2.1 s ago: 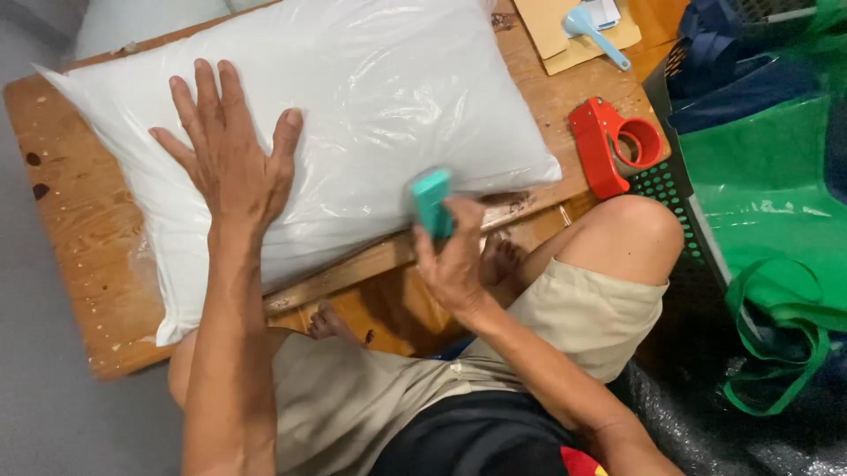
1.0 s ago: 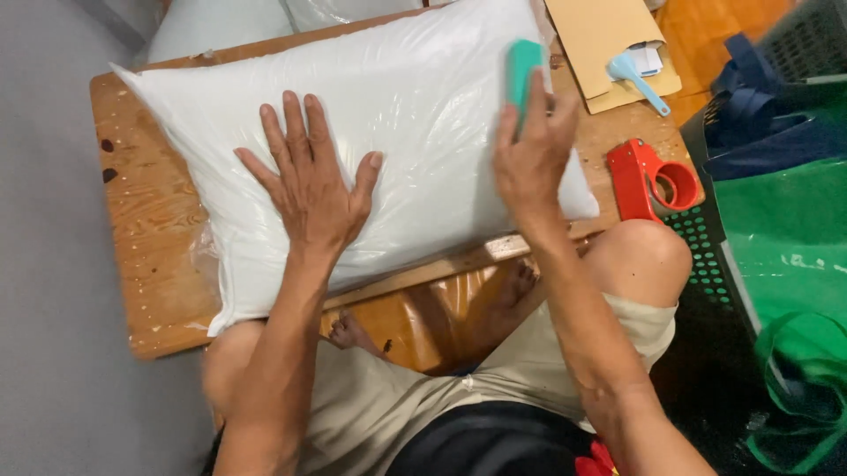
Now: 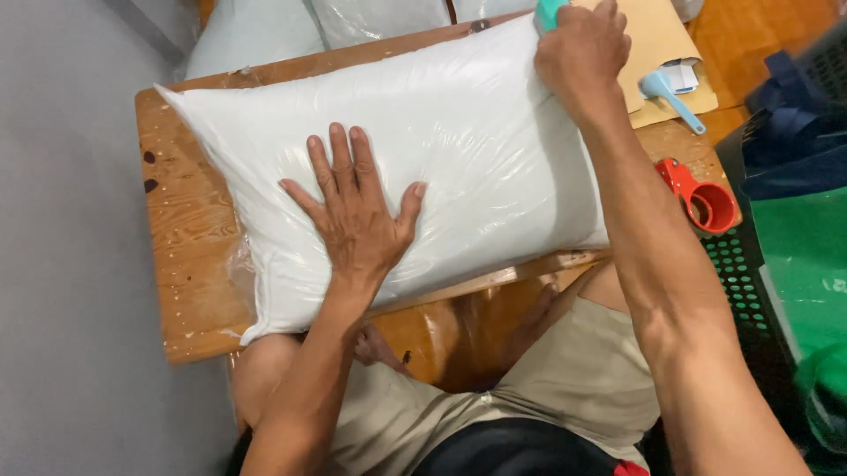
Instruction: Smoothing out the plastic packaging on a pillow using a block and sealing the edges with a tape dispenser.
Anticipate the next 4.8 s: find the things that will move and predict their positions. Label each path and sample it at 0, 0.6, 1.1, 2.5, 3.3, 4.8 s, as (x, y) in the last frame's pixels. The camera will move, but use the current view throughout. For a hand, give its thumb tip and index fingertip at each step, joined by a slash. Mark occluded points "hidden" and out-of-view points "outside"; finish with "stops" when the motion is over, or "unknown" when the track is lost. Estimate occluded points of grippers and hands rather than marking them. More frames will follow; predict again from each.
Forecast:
white pillow in clear plastic: (397, 172) (397, 172) (397, 172) (420, 171) (416, 182) (429, 180)
teal and gray block: (551, 13) (526, 23) (593, 91) (588, 25) (591, 57) (450, 346)
left hand: (420, 181)/(355, 131) (421, 181)/(357, 131) (416, 175)/(354, 126) (328, 250)/(297, 259) (367, 305)/(348, 279) (370, 279)/(343, 261)
right hand: (566, 38)/(564, 33) (544, 28)/(535, 29) (601, 122)/(589, 83) (591, 49)/(608, 21) (590, 80)/(612, 48) (454, 353)/(446, 326)

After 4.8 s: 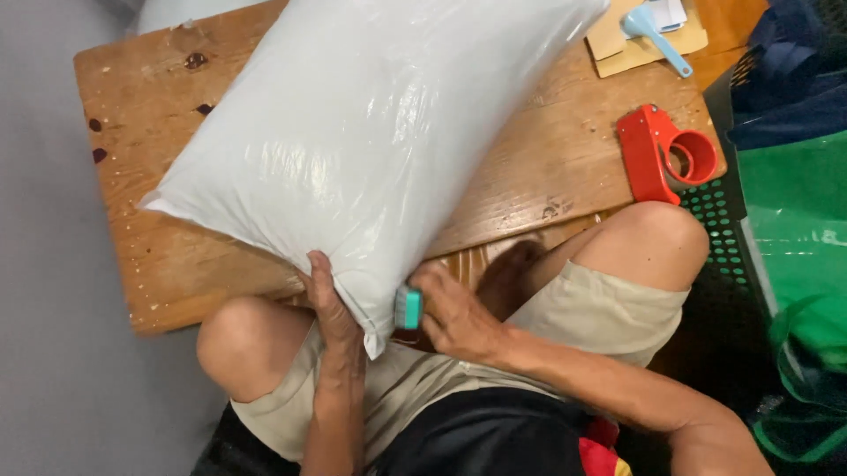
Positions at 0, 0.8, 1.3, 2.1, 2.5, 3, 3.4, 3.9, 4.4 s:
white pillow in clear plastic: (377, 132) (360, 146) (374, 150) (367, 151) (356, 159) (365, 154) (385, 145) (391, 137) (373, 141)
teal and gray block: (410, 307) (478, 60) (382, 70) outside outside outside (237, 128) (217, 227) (357, 265)
left hand: (310, 240)/(289, 224) (269, 257)/(260, 240) (335, 240)/(290, 242) (324, 261)/(289, 233) (321, 250)/(280, 226) (355, 256)/(283, 237) (378, 256)/(319, 238) (373, 258)/(322, 230) (265, 252)/(284, 239)
right hand: (416, 314)/(404, 286) (483, 87)/(496, 31) (412, 102)/(383, 59) (354, 6)/outside (354, 6)/outside (333, 17)/outside (264, 131)/(242, 112) (252, 237)/(218, 223) (390, 262)/(353, 263)

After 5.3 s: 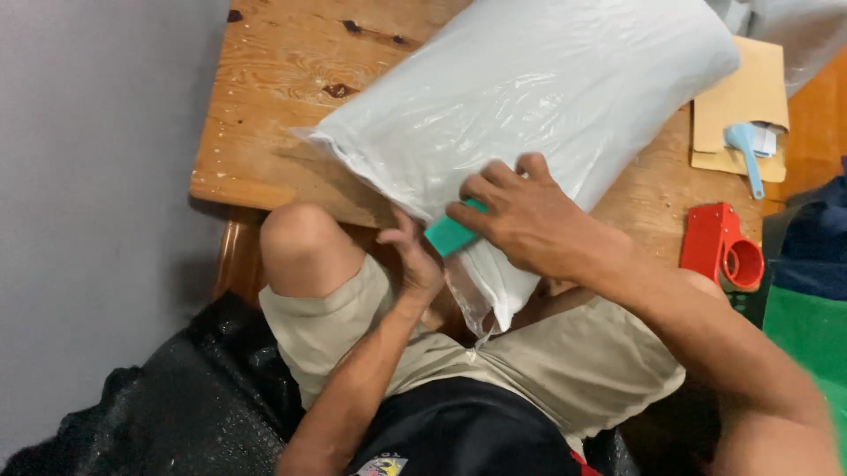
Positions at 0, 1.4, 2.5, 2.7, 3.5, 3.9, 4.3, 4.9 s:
white pillow in clear plastic: (519, 116) (531, 126) (542, 117) (539, 119) (545, 121) (573, 125) (560, 117) (554, 114)
teal and gray block: (457, 229) (486, 299) (521, 291) (643, 174) (601, 260) (604, 220) (655, 111) (421, 125)
left hand: (384, 229)/(399, 187) (420, 201)/(408, 188) (480, 225)/(475, 221) (483, 217)/(474, 220) (528, 217)/(519, 224) (576, 237)/(558, 247) (435, 233)/(436, 218) (461, 245)/(451, 232)
right hand: (495, 215)/(459, 210) (504, 309)/(482, 294) (531, 304)/(525, 273) (627, 203)/(661, 162) (595, 288)/(615, 254) (590, 244)/(632, 208) (642, 141)/(700, 89) (428, 136)/(426, 128)

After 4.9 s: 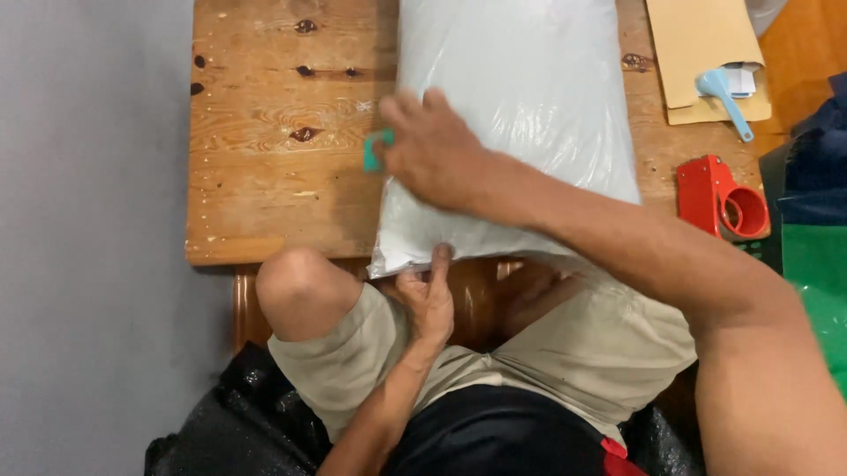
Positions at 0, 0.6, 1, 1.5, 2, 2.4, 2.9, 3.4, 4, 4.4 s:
white pillow in clear plastic: (510, 106) (516, 102) (516, 115) (524, 121) (514, 122) (498, 119) (500, 119) (468, 117) (446, 109) (442, 103)
teal and gray block: (379, 149) (375, 300) (391, 289) (406, 255) (578, 221) (608, 254) (408, 271) (563, 185) (608, 47) (411, 181)
left hand: (450, 253)/(438, 242) (455, 276)/(446, 260) (427, 313)/(408, 265) (372, 260)/(399, 239) (386, 249)/(403, 227) (364, 255)/(380, 235) (369, 266)/(378, 250) (363, 210)/(327, 203) (407, 226)/(332, 174) (426, 253)/(336, 201)
right hand: (387, 159)/(385, 151) (398, 292)/(396, 277) (427, 270)/(412, 240) (417, 272)/(429, 243) (549, 238)/(600, 221) (583, 265)/(630, 244) (430, 280)/(421, 247) (547, 208)/(566, 180) (588, 79)/(628, 33) (434, 187)/(423, 144)

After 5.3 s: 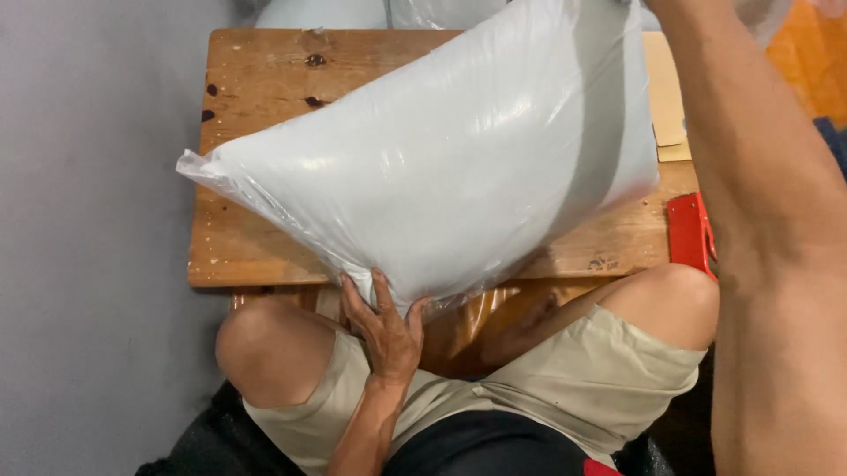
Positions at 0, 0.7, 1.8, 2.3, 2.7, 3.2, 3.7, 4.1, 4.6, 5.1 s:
white pillow in clear plastic: (443, 159) (444, 159) (459, 145) (451, 141) (449, 145) (455, 142) (477, 185) (500, 200) (478, 205) (449, 166)
teal and gray block: hidden (616, 39) (546, 237) (545, 211) (541, 303) (552, 285) (723, 282) (820, 174) (464, 170) (698, 115)
left hand: (427, 296)/(377, 269) (392, 275)/(322, 231) (512, 247)/(448, 239) (457, 239)/(454, 237) (345, 163)/(269, 163) (297, 121)/(258, 113) (262, 191)/(235, 191) (228, 163)/(211, 126) (238, 206)/(203, 190) (226, 159)/(241, 107)
right hand: (371, 102)/(374, 77) (600, 52)/(617, 17) (539, 259)/(562, 222) (542, 242)/(553, 204) (541, 330)/(544, 285) (558, 287)/(556, 275) (726, 298)/(705, 259) (820, 191)/(811, 167) (484, 185)/(523, 130) (692, 130)/(674, 127)

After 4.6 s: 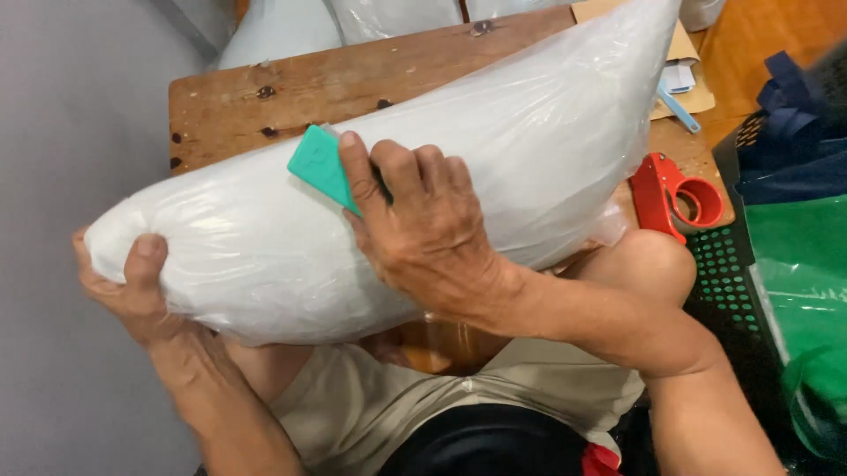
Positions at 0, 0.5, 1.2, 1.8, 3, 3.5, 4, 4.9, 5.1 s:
white pillow in clear plastic: (397, 198) (367, 166) (355, 158) (366, 165) (373, 143) (400, 147) stops
teal and gray block: (331, 169) (608, 68) (540, 42) (550, 88) (542, 200) (639, 127) (577, 135) (602, 133) (602, 133)
left hand: (152, 240)/(127, 231) (134, 200)/(161, 149) (214, 194)/(196, 184) (298, 252)/(229, 233) (225, 189)/(180, 168) (516, 186)/(510, 148) (569, 176)/(566, 180) (560, 182)/(544, 134) (541, 199)/(544, 160)
right hand: (363, 180)/(371, 122) (605, 84)/(590, 84) (547, 57)/(566, 12) (551, 110)/(576, 68) (527, 226)/(530, 187) (639, 127)/(618, 113) (570, 147)/(586, 129) (551, 226)/(552, 221) (549, 229)/(549, 224)

